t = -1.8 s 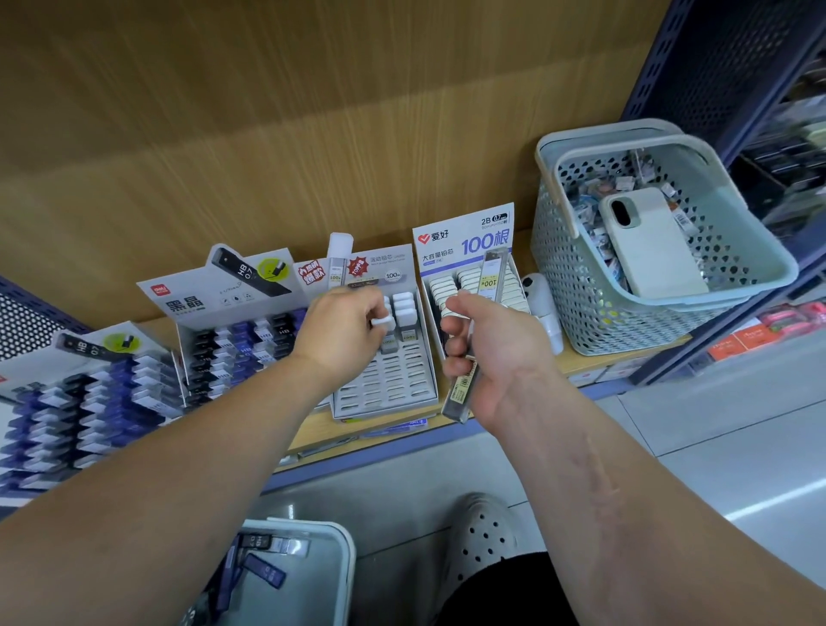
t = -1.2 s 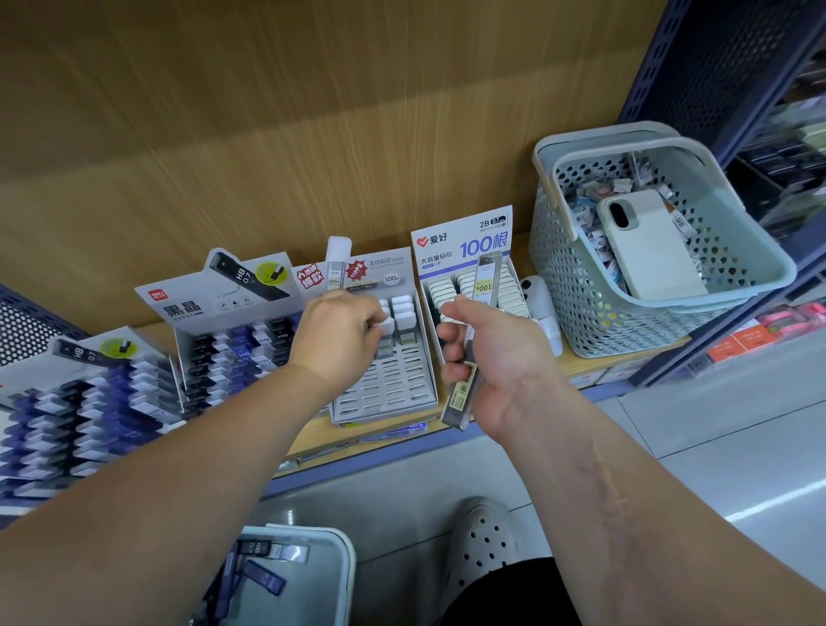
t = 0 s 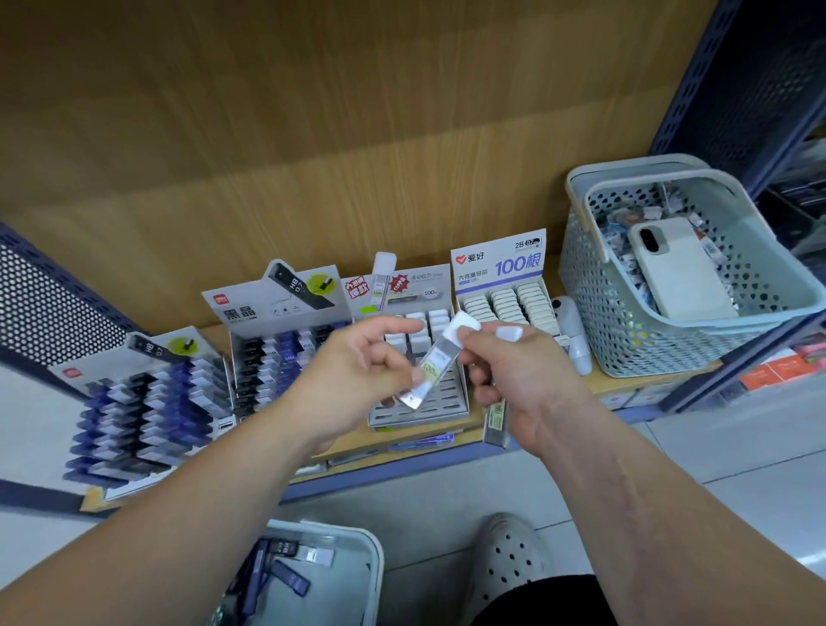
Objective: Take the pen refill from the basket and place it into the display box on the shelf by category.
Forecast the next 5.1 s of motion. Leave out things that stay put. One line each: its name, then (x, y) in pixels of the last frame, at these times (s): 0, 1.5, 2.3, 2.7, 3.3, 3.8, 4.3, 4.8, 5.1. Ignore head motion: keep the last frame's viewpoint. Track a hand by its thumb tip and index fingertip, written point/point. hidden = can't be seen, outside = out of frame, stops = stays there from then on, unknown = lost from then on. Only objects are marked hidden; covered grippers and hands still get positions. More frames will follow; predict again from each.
light blue plastic basket: (307, 578) (307, 578) (307, 578) (307, 578) (307, 578) (307, 578) (307, 578) (298, 602) (301, 606)
white-capped refill case: (438, 360) (443, 342) hidden hidden hidden hidden hidden hidden hidden
white-capped refill case: (499, 394) (530, 378) (378, 352) (389, 333) (369, 358) (370, 361) (337, 381) hidden hidden
left hand: (420, 377)/(423, 331) (433, 343)/(434, 338) (366, 378)/(373, 400) (333, 391)/(318, 354) (321, 400)/(311, 354) (317, 412)/(303, 352) (150, 589)/(145, 563) (143, 614)/(142, 616) (152, 614)/(151, 607)
right hand: (456, 336)/(461, 339) (523, 317)/(498, 323) (388, 326)/(380, 339) (393, 316)/(400, 313) (378, 349)/(383, 344) (381, 357)/(389, 355) (278, 566)/(289, 553) (322, 614)/(323, 612) outside

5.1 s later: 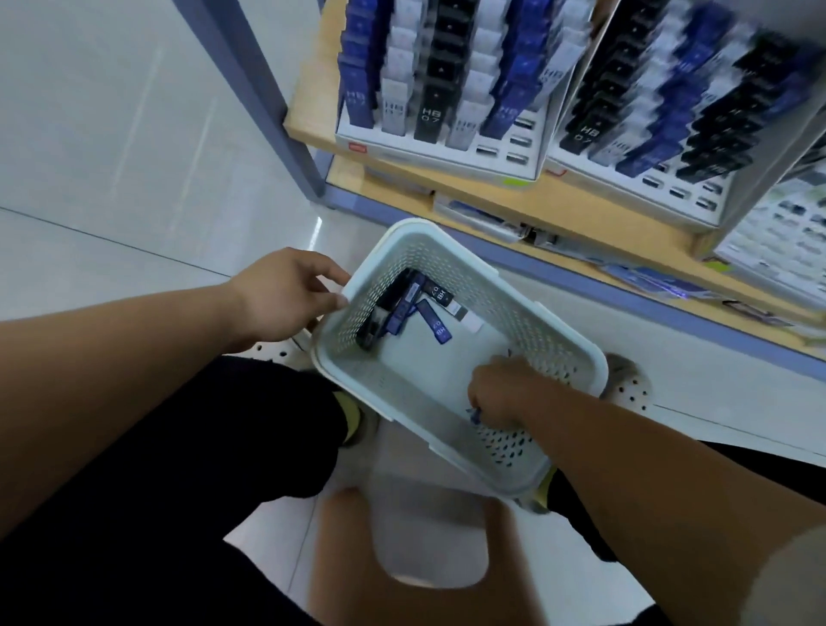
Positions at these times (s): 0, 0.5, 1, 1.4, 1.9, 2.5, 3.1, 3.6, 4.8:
light blue plastic basket: (454, 359) (468, 351) (487, 345) stops
bunch of blue, black and white refill cases: (398, 307) (398, 307) (398, 307) (414, 323) (408, 326) (408, 320) (406, 320) (403, 321) (400, 331)
left hand: (347, 300)/(351, 295) (352, 314)/(361, 309) (361, 324)/(368, 319) stops
right hand: (487, 409)/(485, 402) (456, 328)/(461, 337) (439, 310)/(442, 308) (390, 320)/(442, 309) (392, 321)/(428, 308) (394, 318)/(410, 309) (397, 308)/(399, 303) (397, 288)/(396, 306) (381, 312)/(384, 308)

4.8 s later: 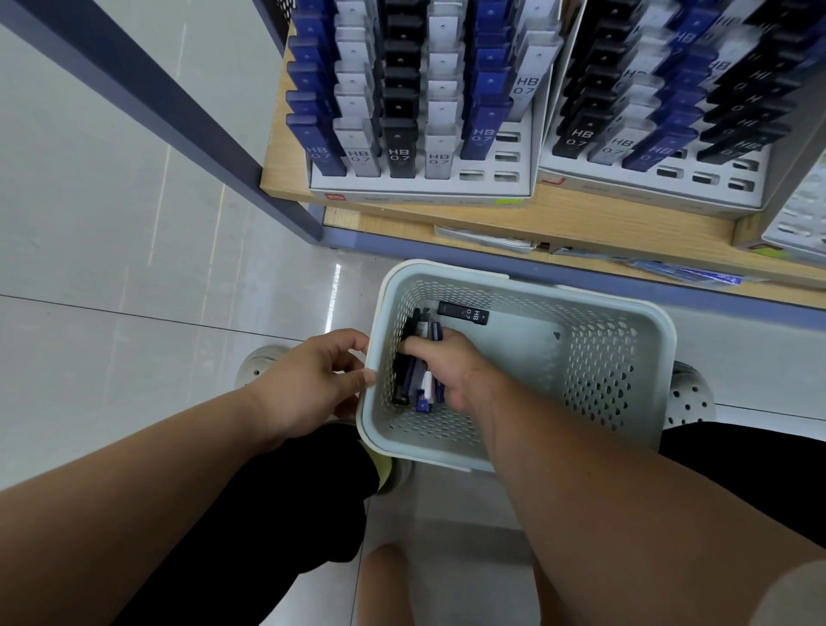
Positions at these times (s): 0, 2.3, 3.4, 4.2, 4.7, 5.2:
bunch of blue, black and white refill cases: (419, 365) (578, 377) hidden outside outside outside
black refill case: (463, 314) (470, 307) hidden (783, 139) (742, 155) (727, 165)
left hand: (374, 372)/(385, 363) (465, 301)/(474, 300) unknown
right hand: (397, 349)/(400, 343) (550, 356)/(555, 354) unknown

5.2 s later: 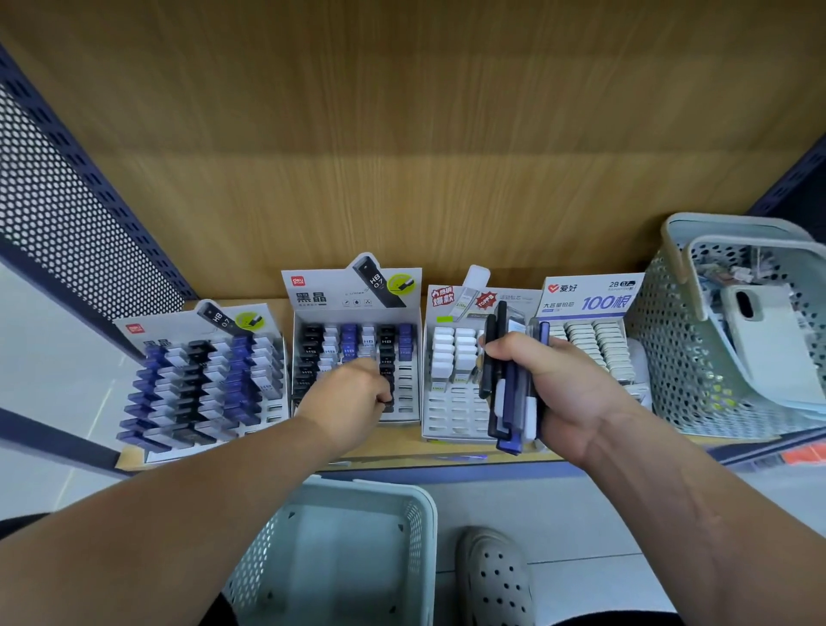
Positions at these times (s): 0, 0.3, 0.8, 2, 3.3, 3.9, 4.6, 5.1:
bunch of blue, black and white refill cases: (511, 377) (488, 384) (421, 403) (481, 388) (488, 382) (477, 382) (430, 404) (427, 393)
black refill case: hidden (463, 364) (373, 387) (351, 360) (363, 365) (368, 367) hidden hidden
black refill case: hidden hidden hidden (462, 352) (468, 343) (457, 344) (402, 364) (378, 349)
left hand: (377, 397)/(388, 401) (424, 356)/(432, 367) (350, 412)/(380, 395) (342, 352)/(347, 346) (359, 351)/(370, 347) (365, 360)/(375, 364) (404, 359)/(399, 341) (365, 354)/(353, 338)
right hand: (484, 350)/(470, 341) (450, 357)/(448, 351) (385, 373)/(387, 370) (445, 363)/(447, 359) (451, 359)/(453, 352) (440, 358)/(443, 358) (390, 380)/(383, 383) (394, 355)/(388, 355)

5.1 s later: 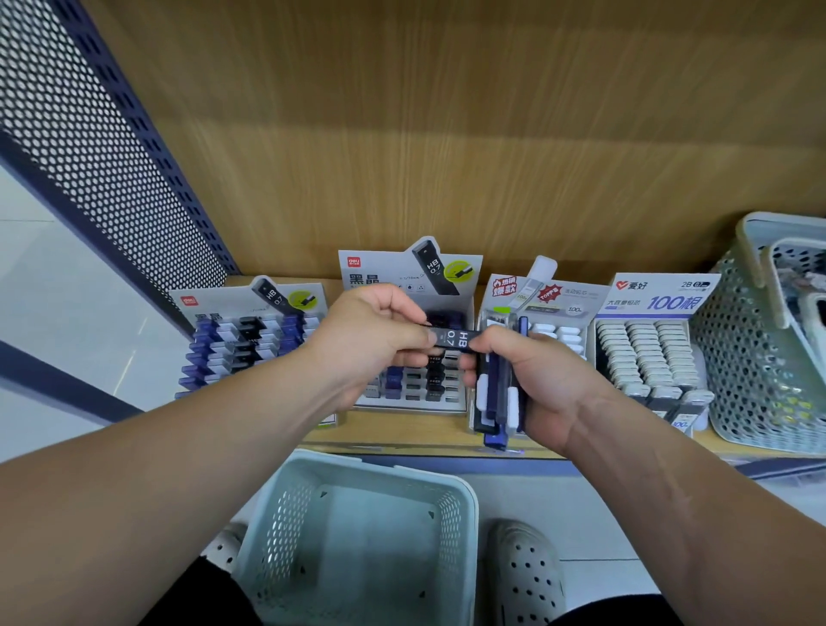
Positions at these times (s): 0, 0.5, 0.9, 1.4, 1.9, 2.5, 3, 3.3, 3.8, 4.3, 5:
bunch of blue, black and white refill cases: (498, 387) (505, 380) (535, 378) (556, 381) (562, 375) (516, 367) (486, 357) (499, 354) (528, 363) (539, 374) (572, 372)
black refill case: (448, 338) (407, 349) (422, 355) (416, 362) (418, 366) (418, 366) (418, 366) (418, 366) (418, 366) (418, 366) hidden
black refill case: hidden hidden hidden hidden hidden hidden (467, 337) (475, 331) (485, 339) (400, 338) (416, 372)
left hand: (431, 343)/(422, 325) (406, 340)/(421, 319) (406, 348)/(409, 345) (403, 355)/(403, 358) (415, 350)/(435, 337) (490, 360)/(492, 366) (459, 352)/(469, 337) (473, 349)/(477, 326) (477, 370)/(482, 332) (411, 343)/(403, 344) (414, 363)/(412, 366)
right hand: (464, 345)/(458, 345) (473, 341)/(470, 345) (500, 341)/(498, 345) (520, 345)/(519, 346) (530, 331)/(528, 332) (499, 323)/(499, 329) (475, 313)/(460, 321) (495, 307)/(476, 313) (513, 319)/(510, 322) (513, 331)/(506, 327) (550, 326)/(541, 325)

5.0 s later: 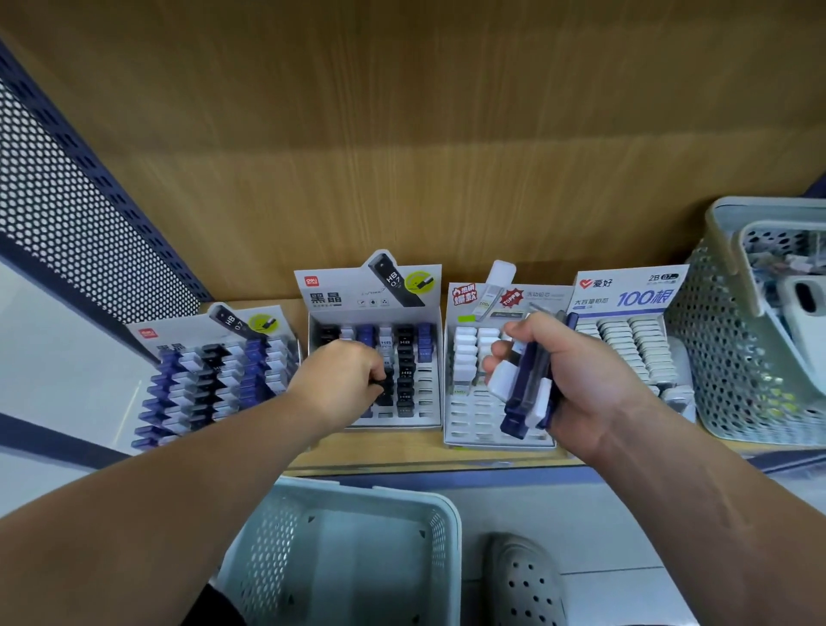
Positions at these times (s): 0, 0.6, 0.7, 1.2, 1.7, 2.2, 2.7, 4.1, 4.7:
bunch of blue, black and white refill cases: (528, 379) (528, 370) (519, 363) (455, 357) (497, 348) (483, 397) (535, 396) (572, 391) (508, 371)
blue refill case: hidden hidden hidden (428, 385) (382, 367) (429, 406) (427, 375) (425, 353) hidden
left hand: (380, 379)/(379, 382) (388, 390)/(377, 396) (418, 371)/(406, 387) (427, 404)/(427, 406) (382, 402)/(379, 393) (427, 404)/(424, 404) (423, 363)/(423, 357) (418, 354)/(419, 358) (473, 348)/(472, 356)
right hand: (502, 333)/(494, 332) (507, 317)/(504, 320) (502, 311)/(500, 316) (445, 297)/(439, 305) (480, 293)/(484, 295) (437, 372)/(439, 368) (491, 366)/(489, 359) (533, 352)/(539, 352) (493, 321)/(491, 329)

